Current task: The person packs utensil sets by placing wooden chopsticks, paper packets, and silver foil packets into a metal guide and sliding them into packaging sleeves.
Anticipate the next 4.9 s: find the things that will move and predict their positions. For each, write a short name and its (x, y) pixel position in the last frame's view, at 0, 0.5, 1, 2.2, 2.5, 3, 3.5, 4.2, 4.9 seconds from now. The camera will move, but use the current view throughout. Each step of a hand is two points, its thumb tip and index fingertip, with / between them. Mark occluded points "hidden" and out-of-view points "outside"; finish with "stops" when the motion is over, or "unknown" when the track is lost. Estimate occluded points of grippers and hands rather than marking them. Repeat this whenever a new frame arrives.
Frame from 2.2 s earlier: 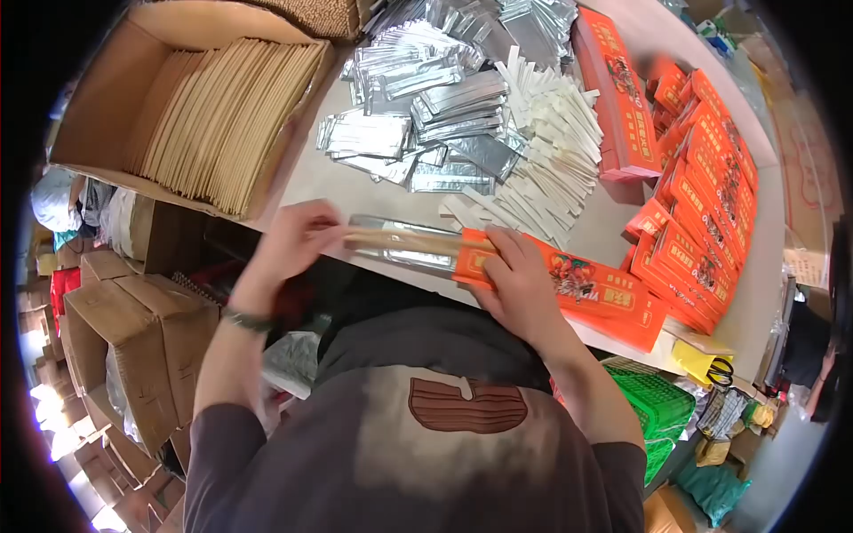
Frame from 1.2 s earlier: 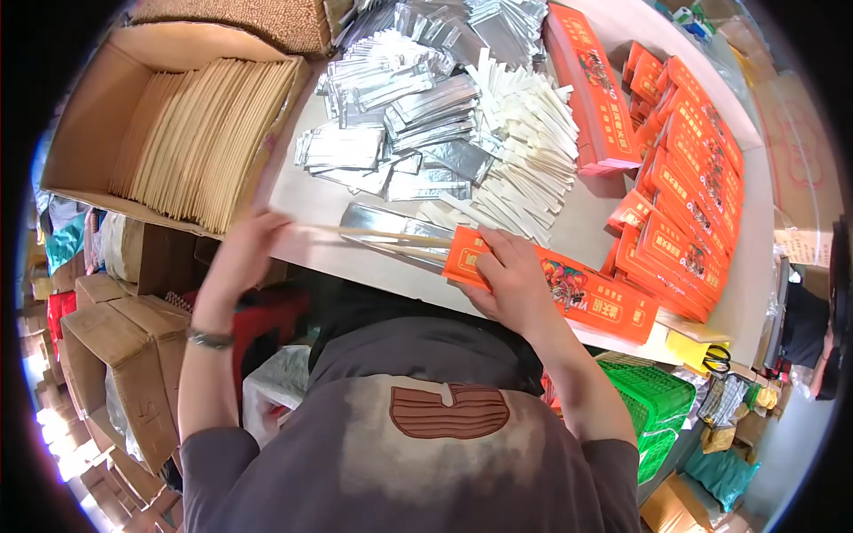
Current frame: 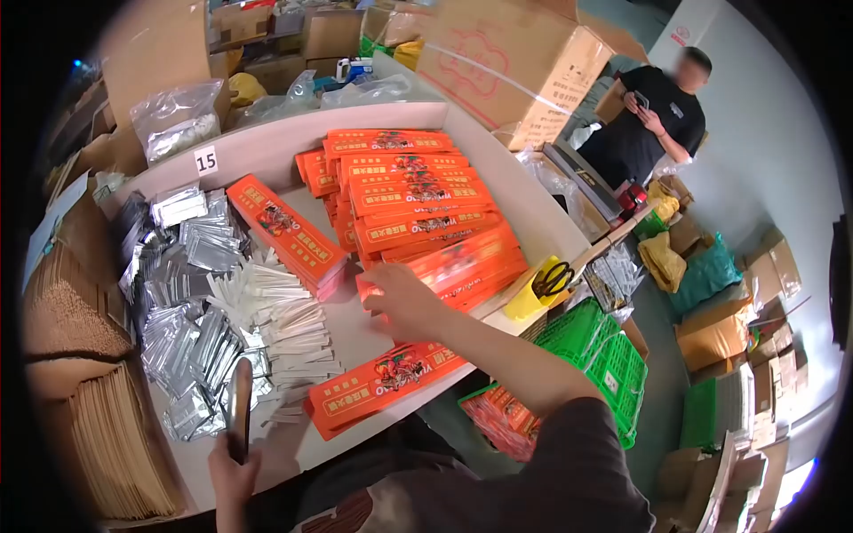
metal guide: (240, 410) (287, 392) (282, 438) (265, 448) (265, 448) (265, 448) (265, 448) (248, 445) (275, 419)
orange packaging sleeve: (397, 374) (400, 366) (375, 376) (381, 372) (381, 372) (381, 372) (383, 367) (373, 379) hidden
left hand: (260, 456)/(244, 441) (294, 439)/(273, 417) (293, 462)/(267, 426) (137, 477)/(137, 481) (137, 470)/(137, 472) (135, 475)/(130, 474) (211, 490)/(211, 486) (246, 450)/(233, 434) (275, 448)/(251, 427)
right hand: (358, 373)/(356, 356) (320, 423)/(331, 410) (298, 431)/(305, 424) (229, 368)/(230, 365) (225, 352)/(229, 352) (266, 444)/(255, 432) (311, 443)/(300, 424) (282, 441)/(274, 435) (310, 407)/(327, 401)

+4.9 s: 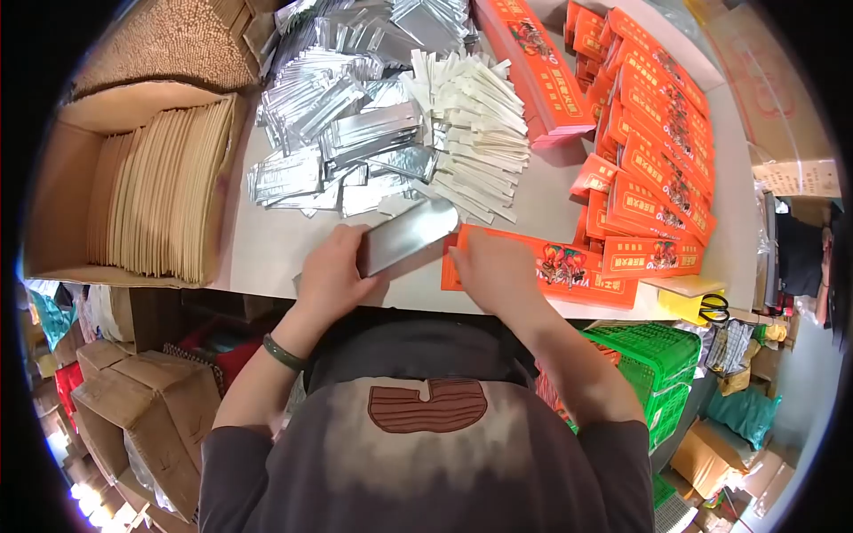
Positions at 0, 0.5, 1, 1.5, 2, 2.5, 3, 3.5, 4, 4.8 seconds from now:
metal guide: (403, 237) (352, 261) (352, 261) (352, 261) (352, 261) (360, 240) (352, 228) (345, 232) (329, 252) (398, 230)
orange packaging sleeve: (557, 264) (510, 260) (510, 260) (510, 260) (519, 262) (527, 266) (539, 279) (531, 277) (551, 295) hidden
pair of wooden chopsticks: hidden hidden hidden (301, 175) (320, 255) (375, 235) (361, 236) hidden hidden hidden
silver foil packet: hidden hidden (358, 130) (338, 256) (373, 260) hidden hidden hidden hidden hidden
left hand: (379, 269)/(366, 231) (211, 207)/(194, 191) (163, 221)/(160, 216) (254, 247)/(255, 243) (343, 254)/(343, 246) (346, 245)/(312, 210) (351, 238)/(329, 207) (383, 263)/(367, 226) (347, 272)/(341, 241) (373, 277)/(361, 238)
right hand: (457, 249)/(478, 254) (467, 206)/(473, 202) (390, 134)/(390, 131) (357, 253)/(362, 239) (418, 283)/(426, 256) (415, 271)/(423, 251) (409, 272)/(417, 246) (407, 272)/(414, 245) (363, 299)/(363, 278) (457, 259)/(478, 256)

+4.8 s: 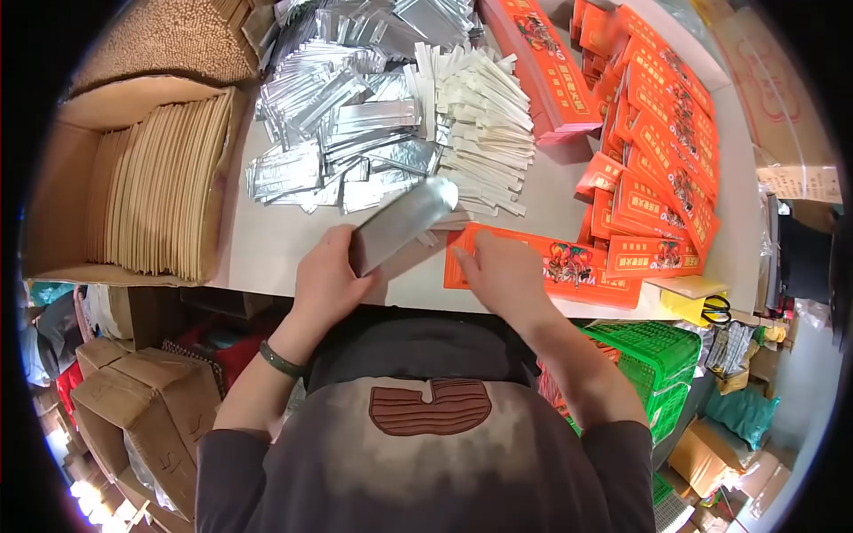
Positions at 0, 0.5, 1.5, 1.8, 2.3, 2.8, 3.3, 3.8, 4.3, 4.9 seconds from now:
metal guide: (400, 228) (358, 262) (358, 262) (358, 262) (358, 262) (359, 199) (409, 236) (362, 263) stops
orange packaging sleeve: (560, 265) (533, 256) (533, 256) (540, 251) (528, 262) (670, 203) hidden hidden hidden hidden
orange packaging sleeve: hidden hidden hidden hidden hidden (567, 278) (557, 266) (522, 259) stops
pair of wooden chopsticks: hidden hidden hidden (321, 248) (375, 248) hidden hidden hidden hidden hidden
silver foil packet: hidden hidden (353, 192) (359, 269) (374, 241) hidden hidden hidden hidden hidden
silver foil packet: hidden hidden hidden hidden hidden hidden hidden hidden (368, 119) (373, 161)
left hand: (375, 276)/(363, 235) (279, 220)/(252, 183) (160, 246)/(163, 235) (250, 282)/(256, 282) (362, 252)/(351, 229) (344, 263)/(327, 241) (377, 277)/(361, 239) (222, 220)/(201, 199) (175, 234)/(171, 226) (149, 244)/(143, 232)
right hand: (461, 258)/(482, 255) (450, 194)/(458, 191) (369, 202)/(379, 194) (402, 279)/(407, 252) (412, 280)/(415, 250) (568, 205)/(566, 200) (459, 256)/(482, 260) (488, 210)/(499, 202) (422, 146)/(426, 139) (404, 157)/(407, 157)

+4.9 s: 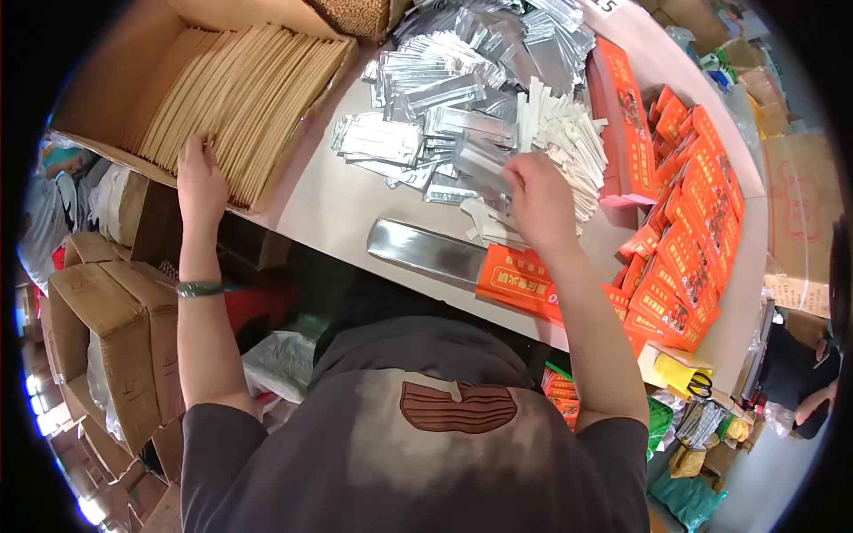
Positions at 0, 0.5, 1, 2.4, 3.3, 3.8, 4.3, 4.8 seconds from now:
metal guide: (426, 253) (426, 253) (426, 253) (460, 270) (429, 250) (429, 250) (429, 250) (439, 230)
orange packaging sleeve: hidden hidden hidden (599, 308) (576, 294) (574, 295) (580, 299) (584, 308)
pair of wooden chopsticks: hidden (386, 130) (449, 252) hidden hidden hidden hidden hidden
silver foil packet: (482, 165) (457, 193) (449, 261) hidden hidden hidden hidden hidden
silver foil packet: hidden (471, 174) (491, 181) (491, 181) (478, 165) (444, 258) (444, 258) hidden
left hand: (211, 150)/(209, 135) (313, 203)/(319, 196) (417, 242)/(413, 231) (434, 285)/(455, 239) (222, 141)/(220, 136) (376, 239)/(373, 234) (434, 245)/(433, 234) (434, 237)/(428, 196)
right hand: (512, 173)/(513, 173) (492, 206)/(492, 192) (469, 292)/(484, 266) (507, 271)/(516, 277) (493, 194)/(493, 187) (475, 295)/(494, 273) (479, 289)/(497, 265) (478, 273)/(491, 256)

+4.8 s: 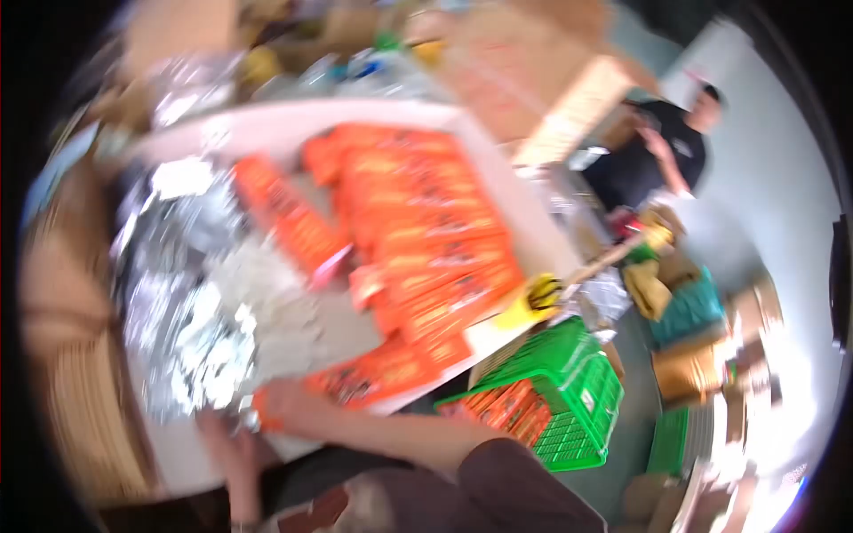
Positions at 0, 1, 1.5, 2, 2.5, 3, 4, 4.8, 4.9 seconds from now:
metal guide: (240, 418) (245, 393) (273, 389) (257, 426) (232, 436) (247, 426) stops
orange packaging sleeve: (349, 384) (432, 296) hidden hidden hidden hidden hidden hidden hidden
pair of wooden chopsticks: hidden hidden hidden hidden hidden hidden hidden (124, 374) (174, 382)
silver foil packet: hidden hidden hidden hidden hidden hidden (204, 340) (217, 331) (235, 409)
silver foil packet: hidden hidden hidden hidden hidden hidden hidden (222, 314) (236, 334)
left hand: (238, 427)/(209, 407) (228, 428)/(213, 421) (291, 435)/(286, 421) (253, 458)/(235, 428) (330, 432)/(307, 373) (199, 395)/(179, 358) (116, 442)/(112, 443) (143, 444)/(139, 436) (174, 448)/(172, 442)
right hand: (278, 426)/(273, 408) (312, 352)/(317, 333) (311, 418)/(311, 395) (303, 412)/(310, 413) (449, 186)/(452, 176) (305, 344)/(303, 334) (227, 333)/(220, 328) (226, 319)/(227, 317) (247, 402)/(241, 393)

